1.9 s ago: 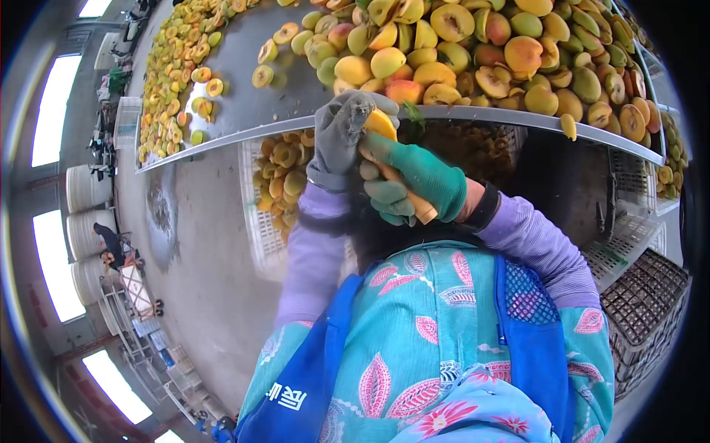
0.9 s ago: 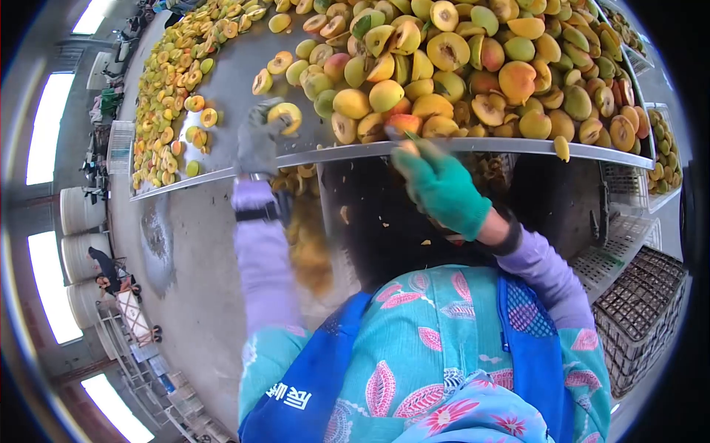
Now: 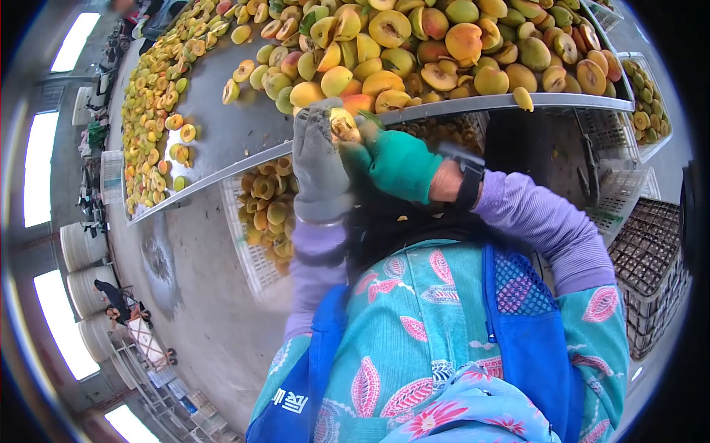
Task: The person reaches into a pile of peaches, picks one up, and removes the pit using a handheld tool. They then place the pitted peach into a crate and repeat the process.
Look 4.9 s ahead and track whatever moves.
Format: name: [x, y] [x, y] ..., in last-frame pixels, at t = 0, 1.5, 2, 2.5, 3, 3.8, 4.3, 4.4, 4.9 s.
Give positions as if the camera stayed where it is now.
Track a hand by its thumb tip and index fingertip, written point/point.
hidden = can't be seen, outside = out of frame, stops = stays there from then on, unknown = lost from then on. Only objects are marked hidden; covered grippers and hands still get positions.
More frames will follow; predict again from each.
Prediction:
wooden-handled pitting tool: [355, 135] [399, 174] [380, 189] [422, 154] [419, 162] [370, 140] [393, 184] [393, 183] [417, 175]
yellow-green peach half: [343, 124] [378, 111] [339, 125] hidden hidden hidden hidden hidden hidden
yellow peach half: [301, 117] [301, 117] [301, 117] [294, 119] [284, 122] [361, 116] [379, 120] [373, 117] hidden
left hand: [340, 124]/[341, 107] [369, 87]/[390, 105] [318, 102]/[352, 105] [302, 116]/[286, 100] [295, 123]/[282, 100] [334, 103]/[350, 92] [358, 87]/[387, 107] [354, 88]/[384, 109] [261, 158]/[258, 148]
right hand: [347, 146]/[359, 137] [370, 120]/[374, 155] [352, 145]/[354, 180] [402, 120]/[395, 146] [398, 115]/[392, 149] [360, 138]/[361, 148] [373, 127]/[372, 162] [368, 132]/[366, 168] [395, 144]/[392, 167]

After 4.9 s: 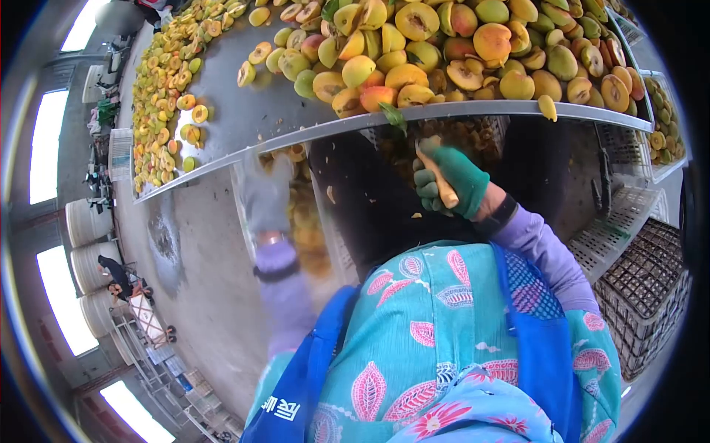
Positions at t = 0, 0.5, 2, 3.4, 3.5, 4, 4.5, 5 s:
wooden-handled pitting tool: [436, 175] [379, 137] [385, 125] [391, 166] [388, 169] [431, 155] [372, 120] [374, 118]
yellow peach half: [328, 85] [314, 105] [383, 104] [364, 113] [348, 113] hidden hidden hidden
green peach half: [307, 84] [307, 84] [307, 84] [307, 84] [307, 84] [304, 90] [356, 114] [369, 103]
left hand: [276, 146]/[273, 135] [307, 118]/[295, 98] [359, 87]/[371, 85] [324, 90]/[366, 91] [304, 107]/[342, 103] [309, 84]/[302, 82] [338, 97]/[347, 82] [341, 90]/[357, 81]
right hand: [416, 141]/[411, 165] [372, 136]/[375, 148] [377, 128]/[375, 137] [372, 128]/[379, 163] [372, 129]/[379, 170] [412, 109]/[409, 144] [365, 128]/[373, 125] [369, 123]/[377, 128]

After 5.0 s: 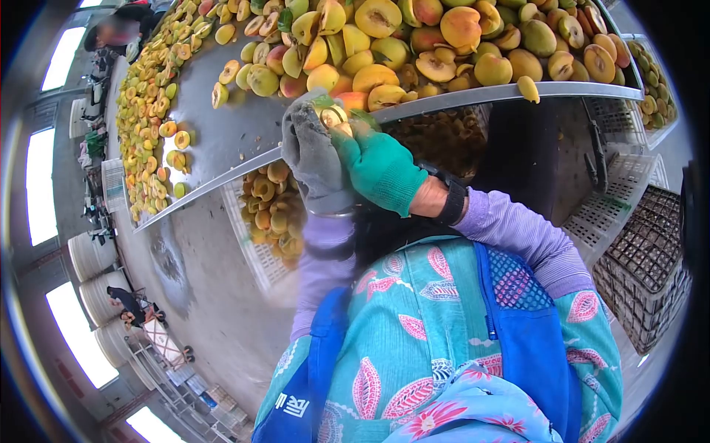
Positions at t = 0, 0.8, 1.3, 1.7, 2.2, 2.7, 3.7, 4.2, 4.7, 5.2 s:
wooden-handled pitting tool: [343, 130] [381, 199] [378, 187] [389, 181] [392, 160] [334, 122] [369, 167] [376, 159] [410, 156] [306, 129]
green peach half: [332, 117] [348, 112] [357, 114] [248, 185] hidden hidden hidden hidden hidden hidden
yellow-green peach half: [263, 81] [263, 81] [263, 81] [263, 81] [263, 79] [322, 108] [357, 100] [352, 100] hidden hidden
yellow peach half: hidden hidden hidden hidden hidden [252, 75] [252, 75] [252, 75] [252, 75] [275, 121]
left hand: [301, 108]/[318, 95] [326, 84]/[349, 92] [337, 82]/[366, 101] [240, 170]/[247, 157] [256, 82]/[264, 72] [302, 96]/[314, 86] [355, 70]/[365, 85] [336, 73]/[368, 86] [248, 84]/[236, 77] [279, 115]/[279, 100]
right hand: [336, 137]/[348, 138] [340, 125]/[340, 165] [348, 124]/[344, 162] [361, 132]/[343, 156] [371, 105]/[372, 134] [329, 137]/[343, 133] [345, 109]/[333, 143] [350, 112]/[353, 146] [392, 112]/[385, 146] [305, 140]/[321, 132]

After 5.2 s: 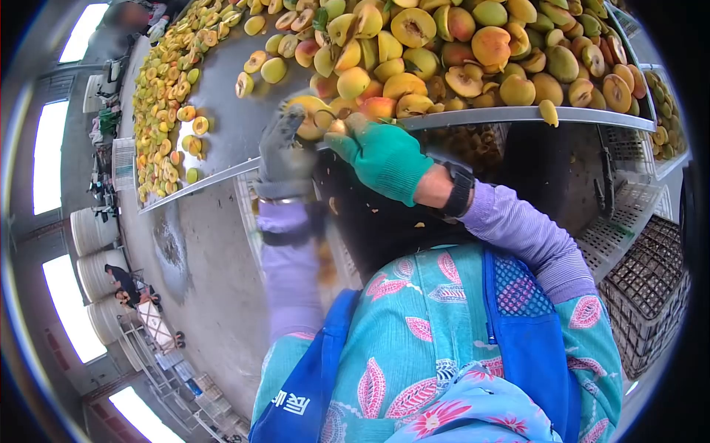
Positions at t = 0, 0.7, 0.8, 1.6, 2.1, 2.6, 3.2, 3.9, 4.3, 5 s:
wooden-handled pitting tool: [337, 128] [380, 132] [378, 134] [396, 178] [408, 163] [358, 129] [374, 133] [399, 190] [390, 220] [332, 142]
yellow peach half: [308, 116] [370, 116] [373, 116] [373, 118] hidden hidden hidden hidden hidden hidden
orange-yellow peach half: [255, 62] [255, 62] [255, 62] [255, 62] [255, 62] [279, 75] [361, 125] [386, 124] [278, 209] hidden
red-blushed peach half: [244, 84] [244, 84] [244, 84] [244, 84] [244, 84] [282, 129] [282, 131] [282, 131] [282, 131] [301, 128]
green peach half: [273, 70] [273, 70] [273, 70] [273, 70] [273, 70] [300, 120] [306, 124] stops
left hand: [312, 111]/[314, 96] [339, 101]/[360, 92] [345, 98]/[368, 93] [349, 91]/[376, 94] [225, 112]/[226, 103] [285, 79]/[271, 64] [359, 117]/[354, 97] [368, 97]/[387, 98] [252, 192]/[278, 177] [302, 125]/[297, 107]
right hand: [336, 138]/[351, 133] [372, 137]/[371, 136] [372, 137]/[372, 137] [378, 129]/[381, 166] [387, 128]/[389, 160] [346, 134]/[362, 148] [370, 144]/[378, 147] [379, 136]/[368, 175] [385, 176]/[366, 200] [330, 158]/[342, 144]

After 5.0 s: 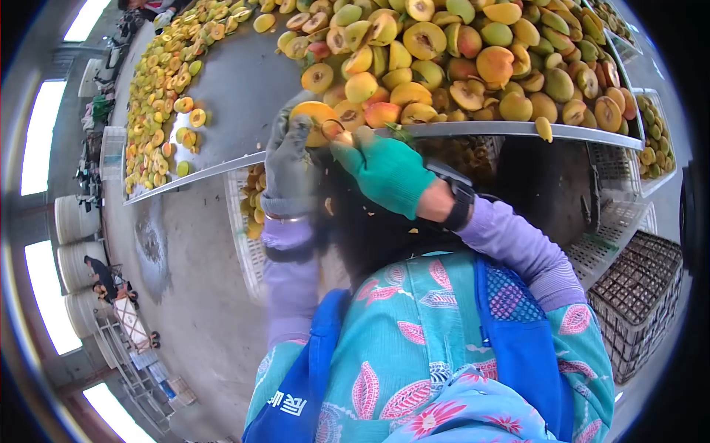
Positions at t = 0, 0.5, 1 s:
wooden-handled pitting tool: [344, 138] [381, 137] [406, 210]
red-blushed peach half: [314, 122] [366, 122] [386, 126]
left hand: [318, 118]/[312, 101] [338, 104]/[354, 94] [362, 100]/[380, 105]
right hand: [342, 154]/[352, 142] [380, 148]/[387, 143] [388, 138]/[374, 170]

